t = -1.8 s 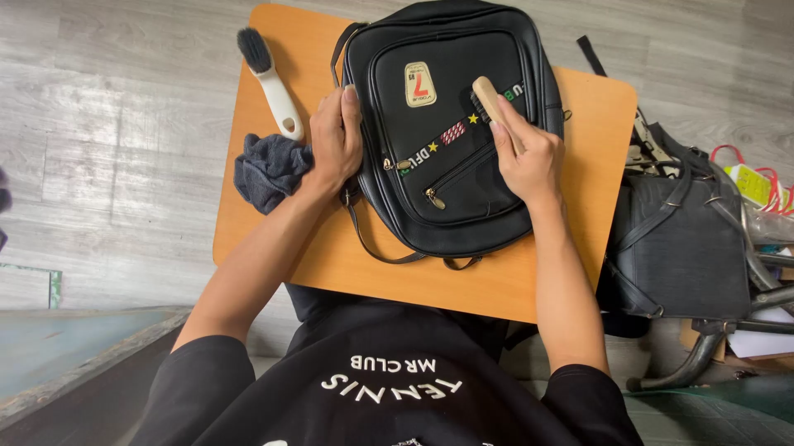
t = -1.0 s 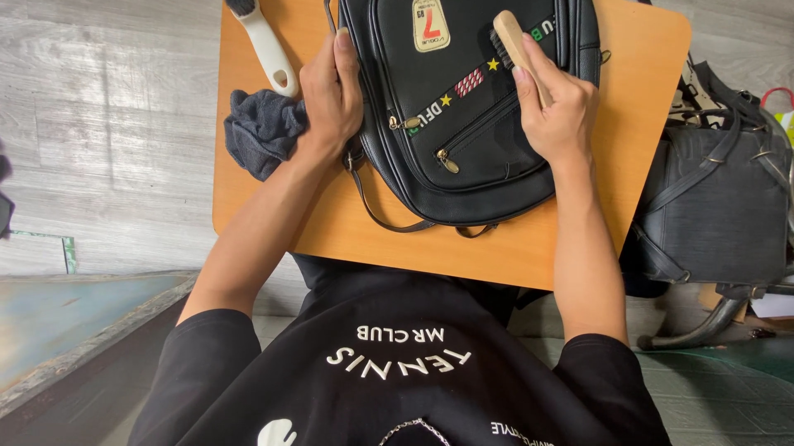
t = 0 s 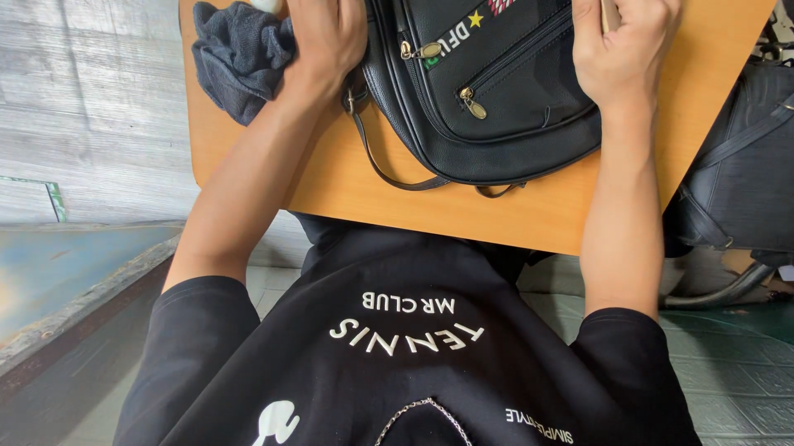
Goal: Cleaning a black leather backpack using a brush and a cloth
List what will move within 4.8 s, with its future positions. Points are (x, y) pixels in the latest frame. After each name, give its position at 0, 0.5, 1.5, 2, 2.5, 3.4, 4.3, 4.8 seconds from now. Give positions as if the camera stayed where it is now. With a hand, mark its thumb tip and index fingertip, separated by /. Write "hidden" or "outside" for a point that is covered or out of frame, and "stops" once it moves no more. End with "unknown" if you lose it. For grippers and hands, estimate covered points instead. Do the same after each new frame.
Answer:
small wooden brush: (609, 12) (605, 1) outside outside outside (497, 67) (516, 36) (516, 35)
left hand: outside/(324, 15) outside outside outside outside outside outside outside
right hand: outside/(624, 36) outside/(616, 33) outside outside outside (521, 86)/(507, 38) (524, 65)/(520, 16) (523, 66)/(519, 15)

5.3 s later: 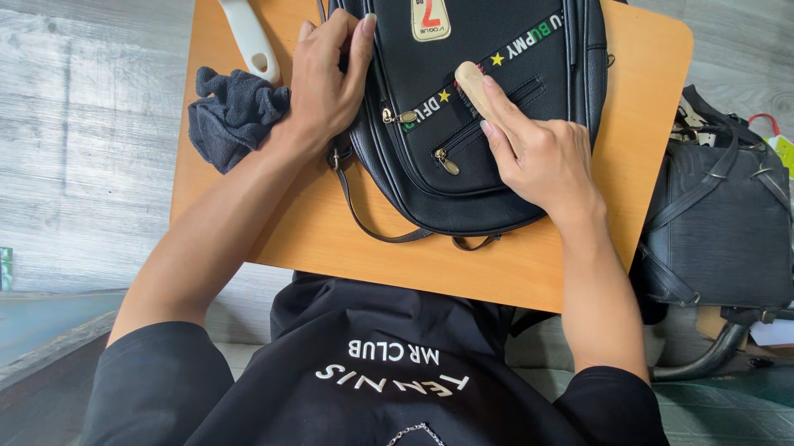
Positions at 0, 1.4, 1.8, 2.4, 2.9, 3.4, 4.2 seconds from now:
small wooden brush: (484, 99) (518, 85) (518, 80) (516, 81) (506, 98) (503, 100) (495, 109)
right hand: (493, 124)/(489, 78) (519, 112)/(517, 68) (519, 112)/(518, 66) (518, 111)/(519, 68) (520, 123)/(517, 87) (500, 126)/(488, 88) (509, 124)/(504, 104)

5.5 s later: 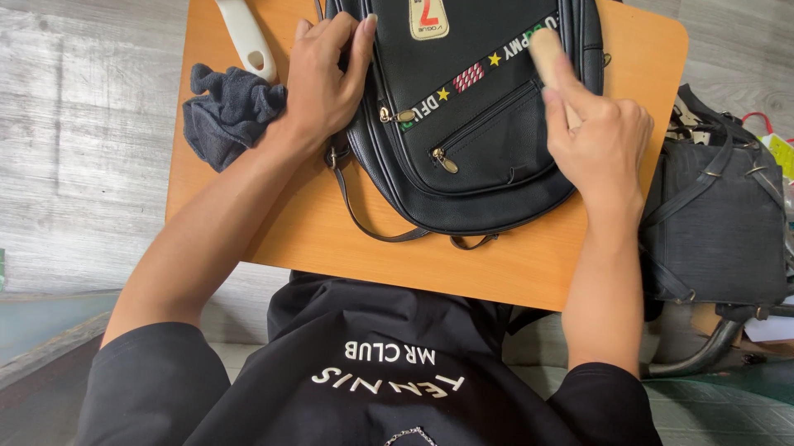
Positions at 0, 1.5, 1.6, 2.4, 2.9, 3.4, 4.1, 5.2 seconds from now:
small wooden brush: (555, 71) (534, 74) (532, 72) (452, 150) (440, 187) (497, 161) (532, 154) (556, 74)
dark blue-gray cloth: (231, 114) (231, 114) (231, 114) (231, 114) (231, 114) (231, 114) (231, 114) (266, 122)
left hand: (372, 26)/(353, 58) (377, 28)/(360, 55) (376, 28)/(361, 56) (375, 29)/(356, 57) (374, 28)/(359, 56) (377, 32)/(359, 58) (375, 31)/(358, 59) (295, 113)/(276, 120)
right hand: (551, 94)/(557, 61) (535, 101)/(531, 69) (531, 104)/(527, 76) (475, 156)/(459, 135) (466, 198)/(456, 179) (503, 192)/(493, 158) (546, 175)/(543, 144) (559, 103)/(573, 69)

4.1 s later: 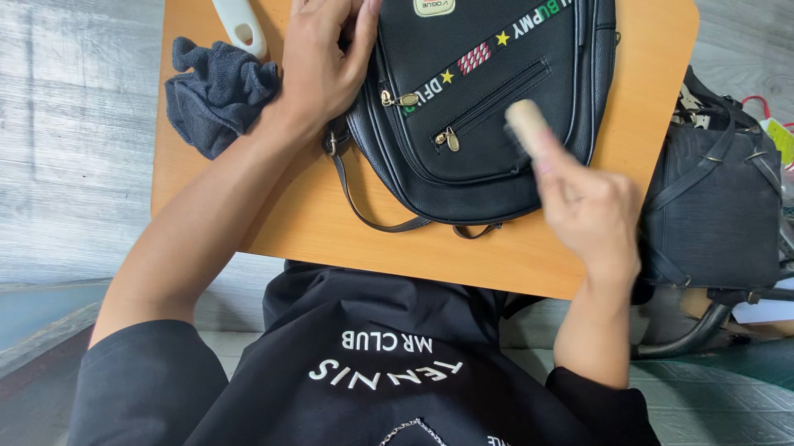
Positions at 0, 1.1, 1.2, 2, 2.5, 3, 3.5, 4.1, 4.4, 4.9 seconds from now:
small wooden brush: (536, 139) (565, 54) (562, 51) (575, 49) (565, 54) (569, 55) (569, 54) (583, 48) (619, 47) (611, 53)
dark blue-gray cloth: (218, 95) (256, 102) (248, 101) (484, 103) (479, 111) (419, 88) (474, 96) (473, 120) (507, 101) (503, 88)
left hand: (373, 3)/(355, 34) (287, 93)/(266, 101) (281, 84)/(253, 97) (551, 149)/(540, 132) (544, 156)/(530, 137) (486, 109)/(460, 94) (540, 134)/(521, 116) (539, 154)/(515, 138) (577, 133)/(560, 116) (571, 119)/(554, 111)
right hand: (551, 161)/(548, 128) (567, 85)/(583, 48) (565, 86)/(581, 50) (581, 86)/(594, 50) (570, 86)/(585, 50) (570, 89)/(588, 53) (569, 88)/(587, 51) (586, 85)/(604, 50) (619, 85)/(637, 45) (615, 90)/(633, 52)

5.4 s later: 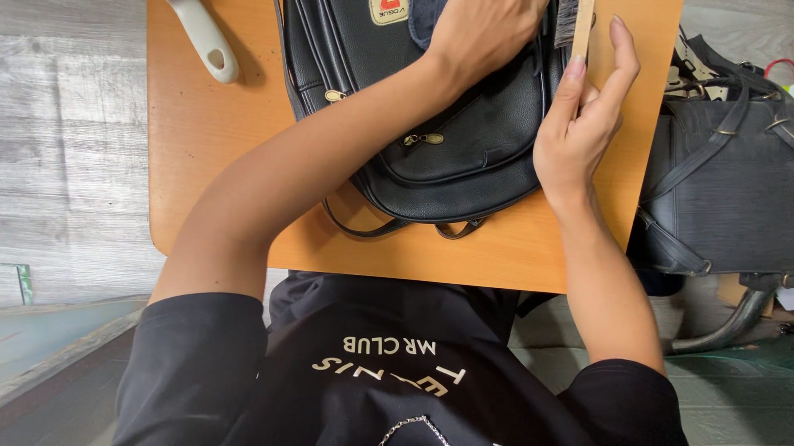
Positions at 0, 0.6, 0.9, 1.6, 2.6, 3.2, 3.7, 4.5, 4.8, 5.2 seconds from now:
small wooden brush: (577, 30) (577, 27) (568, 21) (564, 23) (509, 71) (484, 135) (518, 109) (511, 123) (533, 119) (479, 151)
dark blue-gray cloth: (430, 102) (392, 129) (436, 108) (294, 188) (257, 162) stops
right hand: (584, 64)/(617, 27) (583, 63)/(614, 27) (574, 62)/(602, 26) (569, 61)/(597, 26) (537, 99)/(537, 71) (492, 164)/(483, 129) (522, 149)/(509, 104) (515, 160)/(503, 123) (535, 161)/(525, 115) (502, 173)/(484, 137)

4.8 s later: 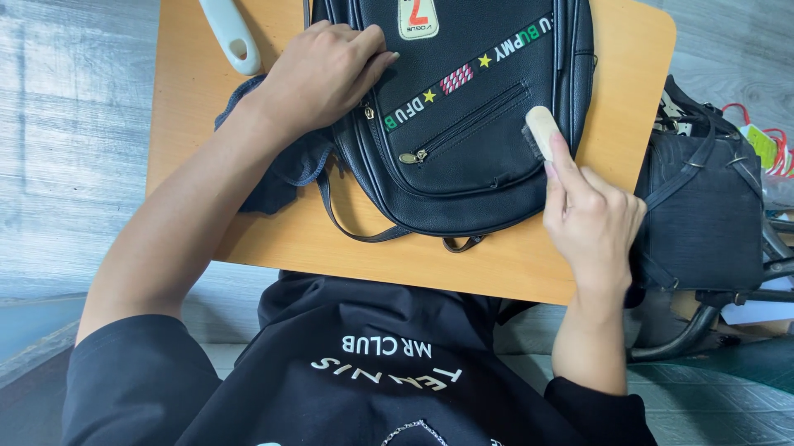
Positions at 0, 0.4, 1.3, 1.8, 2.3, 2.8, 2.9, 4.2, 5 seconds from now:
small wooden brush: (548, 142) (497, 168) (530, 84) (536, 66) (538, 69) (524, 77) (489, 102) (406, 169) (469, 140)
right hand: (547, 182)/(542, 138) (517, 191)/(504, 156) (535, 111)/(539, 71) (540, 100)/(548, 58) (541, 100)/(550, 60) (527, 105)/(532, 68) (509, 118)/(501, 84) (430, 186)/(414, 151) (462, 172)/(459, 131)

